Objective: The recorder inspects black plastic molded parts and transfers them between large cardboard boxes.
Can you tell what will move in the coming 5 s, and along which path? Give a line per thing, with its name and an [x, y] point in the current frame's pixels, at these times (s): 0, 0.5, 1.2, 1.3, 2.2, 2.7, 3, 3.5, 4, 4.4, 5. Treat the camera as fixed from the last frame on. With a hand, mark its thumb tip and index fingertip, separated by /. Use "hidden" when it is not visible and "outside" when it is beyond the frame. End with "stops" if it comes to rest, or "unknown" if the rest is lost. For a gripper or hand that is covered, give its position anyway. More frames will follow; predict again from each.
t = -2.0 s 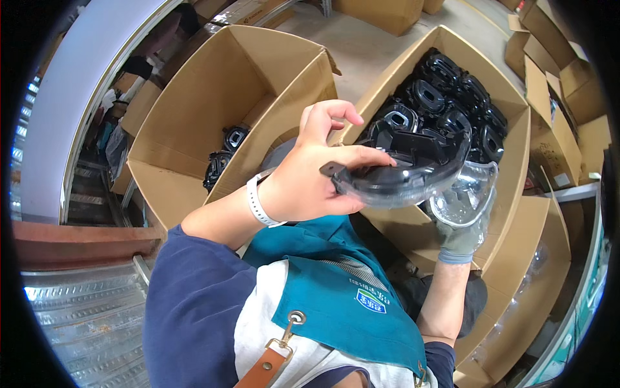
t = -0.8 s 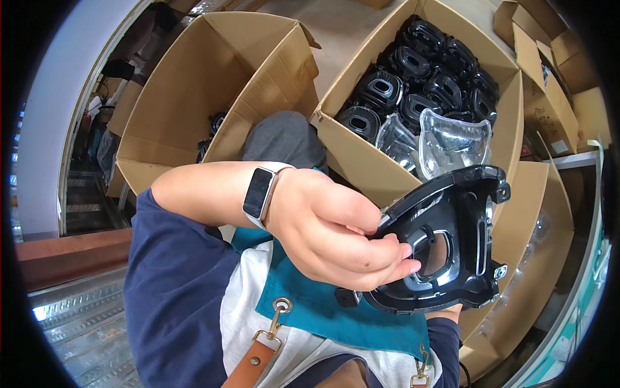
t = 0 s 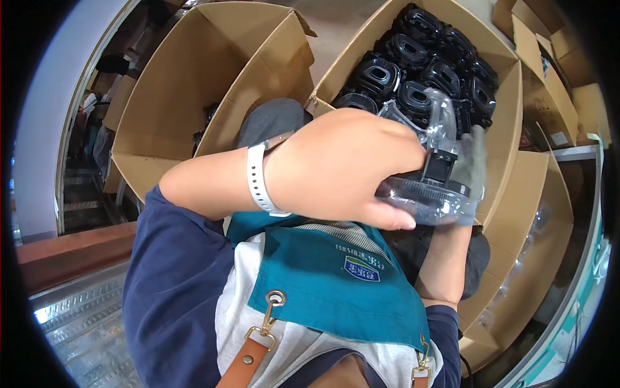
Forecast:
black mask frame with clear visor fitted: [431, 189] [422, 196] [420, 192] [422, 189] [184, 73] [212, 115] hidden hidden hidden hidden hidden
clear plastic visor: [441, 118] [410, 82] [396, 78] [396, 78] [391, 73] [392, 64] [417, 143] [548, 164] [559, 194] [555, 190] [524, 170]
black plastic mask frame: hidden [456, 115] [456, 115] [456, 115] [456, 115] [456, 115] [456, 115] [456, 115] [460, 121] [471, 100] [477, 154]
left hand: [386, 217]/[390, 177] [382, 209]/[401, 163] [376, 223]/[362, 176] [377, 215]/[376, 168] [187, 79]/[171, 70] [212, 93]/[206, 82] [371, 143]/[356, 121] [546, 185]/[547, 145] [443, 136]/[456, 117] [478, 89]/[475, 83] [499, 169]/[491, 110]
right hand: [454, 153]/[468, 127] [401, 238]/[439, 202] [411, 217]/[444, 195] [420, 222]/[448, 199] [389, 101]/[402, 79] [420, 70]/[413, 74] [472, 117]/[458, 103] [511, 160]/[533, 148] [567, 213]/[566, 177] [557, 183]/[558, 158] [508, 186]/[520, 140]

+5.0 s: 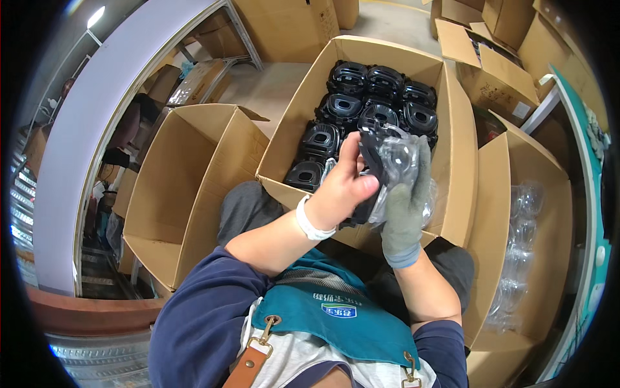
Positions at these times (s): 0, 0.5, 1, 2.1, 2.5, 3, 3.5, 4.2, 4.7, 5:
clear plastic visor: [399, 165] [385, 167] [386, 162] [394, 154] [354, 150] [362, 154] [364, 183] [363, 186] [333, 178] [185, 140]
black plastic mask frame: [370, 175] [373, 174] [374, 173] [392, 151] [372, 149] [377, 155] [368, 167] [366, 174] [336, 172] [180, 139]
left hand: [376, 178]/[377, 130] [392, 190]/[380, 135] [386, 175]/[375, 134] [339, 144]/[364, 131] [317, 122]/[351, 108] [312, 127]/[341, 119] [301, 134]/[337, 131] [295, 137]/[331, 149] [269, 162]/[290, 143] [186, 138]/[180, 146]
right hand: [395, 187]/[419, 139] [386, 176]/[402, 136] [389, 170]/[404, 137] [386, 173]/[446, 139] [386, 193]/[386, 188] [386, 192]/[386, 177] [413, 175]/[398, 167] [401, 184]/[403, 168] [360, 202]/[384, 162] [402, 182]/[427, 153]

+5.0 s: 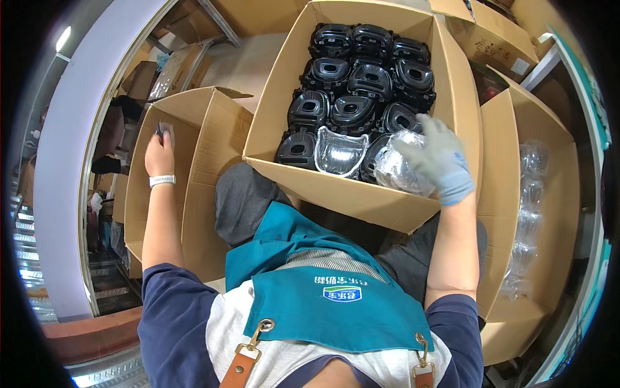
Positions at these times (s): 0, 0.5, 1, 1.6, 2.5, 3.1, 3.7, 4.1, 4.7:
clear plastic visor: [402, 163] [398, 160] [414, 137] [506, 110] [415, 130] [395, 128] [388, 127] [403, 117] [363, 113]
black plastic mask frame: [353, 112] [353, 112] [353, 112] [353, 110] [381, 127] [370, 133] [373, 129] [395, 118] [381, 114]
left hand: [167, 131]/[162, 141] [252, 116]/[248, 104] [421, 125]/[417, 128] [361, 114]/[341, 102] [369, 117]/[370, 92] [377, 120]/[373, 91] [385, 124]/[387, 89] [372, 116]/[368, 109] [308, 80]/[347, 68]
right hand: [403, 146]/[427, 113] [396, 166]/[401, 114] [417, 138]/[438, 96] [533, 114]/[523, 82] [439, 118]/[407, 93] [393, 139]/[416, 92] [405, 129]/[411, 89] [415, 122]/[415, 93] [399, 151]/[395, 136]

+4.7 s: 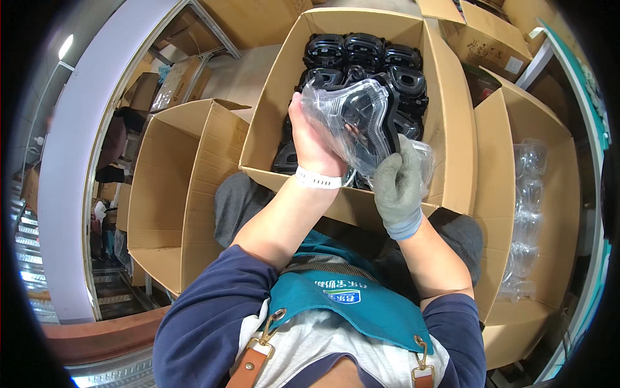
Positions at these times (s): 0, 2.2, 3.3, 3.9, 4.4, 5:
clear plastic visor: [347, 121] [324, 191] [290, 155] [186, 176] [177, 200] [177, 200]
black plastic mask frame: [366, 121] [326, 175] [299, 151] [191, 177] [177, 200] [177, 200]
clear plastic visor: [345, 169] [345, 169] [345, 169] [345, 169] [298, 163] [300, 167]
left hand: [295, 92]/[333, 78] [251, 182]/[285, 154] [262, 120]/[279, 128] [164, 176]/[172, 170] [179, 213]/[198, 223] unknown
right hand: [383, 156]/[380, 142] [332, 219]/[353, 174] [314, 184]/[314, 157] [353, 157]/[361, 133] [363, 155]/[361, 136] [365, 150]/[365, 139]

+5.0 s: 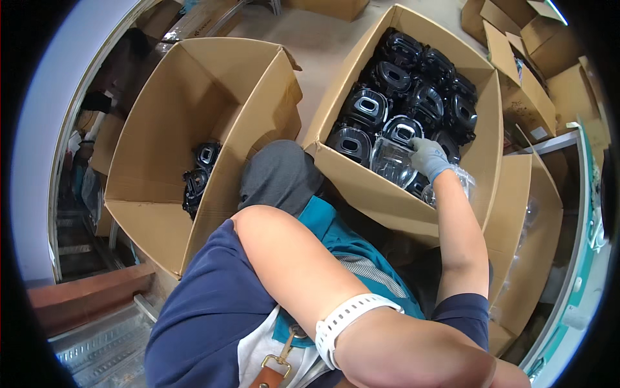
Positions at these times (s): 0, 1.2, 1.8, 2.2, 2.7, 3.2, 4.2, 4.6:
clear plastic visor: [393, 162] [404, 159] [541, 167] [600, 216] [590, 238] [576, 233] [512, 181] [518, 205]
black plastic mask frame: [402, 131] [402, 131] [403, 127] [404, 125] [405, 122] [395, 113] [494, 158] [493, 183]
right hand: [413, 155]/[413, 144] [415, 143]/[413, 136] [516, 196]/[501, 138] [541, 196]/[523, 151] [543, 199]/[527, 159] [539, 196]/[521, 153] [462, 180]/[490, 150] [486, 170]/[468, 149]

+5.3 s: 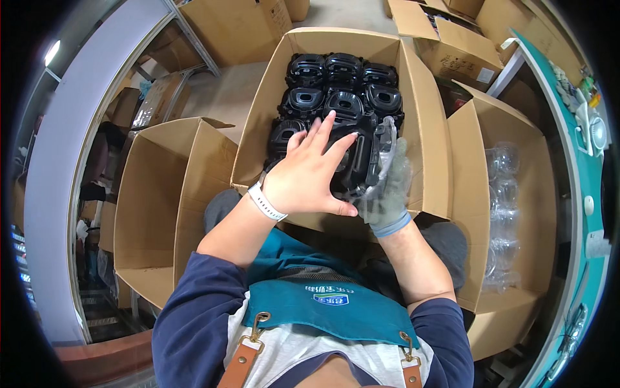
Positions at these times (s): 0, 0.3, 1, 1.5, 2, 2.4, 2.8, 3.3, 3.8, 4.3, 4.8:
clear plastic visor: [384, 160] [374, 166] [357, 159] [358, 161] [351, 158] [337, 158] [353, 144] [315, 149] [319, 168] [320, 171] [317, 172]
black plastic mask frame: [358, 160] [353, 163] [342, 170] [344, 172] [342, 172] [333, 162] [352, 150] [328, 147] [320, 155] [321, 161] [319, 164]
left hand: [346, 210]/[351, 133] [349, 216]/[359, 135] [339, 151]/[354, 135] [341, 150]/[343, 136] [346, 160]/[345, 136] [301, 137]/[340, 120] [308, 140]/[328, 146] [280, 119]/[308, 112] [265, 130]/[291, 138] [263, 137]/[290, 147] [262, 135]/[288, 147]
right hand: [407, 141]/[373, 120] [395, 145]/[361, 128] [348, 167]/[373, 131] [357, 161]/[373, 128] [361, 161]/[365, 130] [367, 145]/[364, 123] [356, 150]/[370, 126] [347, 169]/[346, 165] [364, 159]/[355, 154] [342, 178]/[349, 161] [319, 202]/[346, 161]

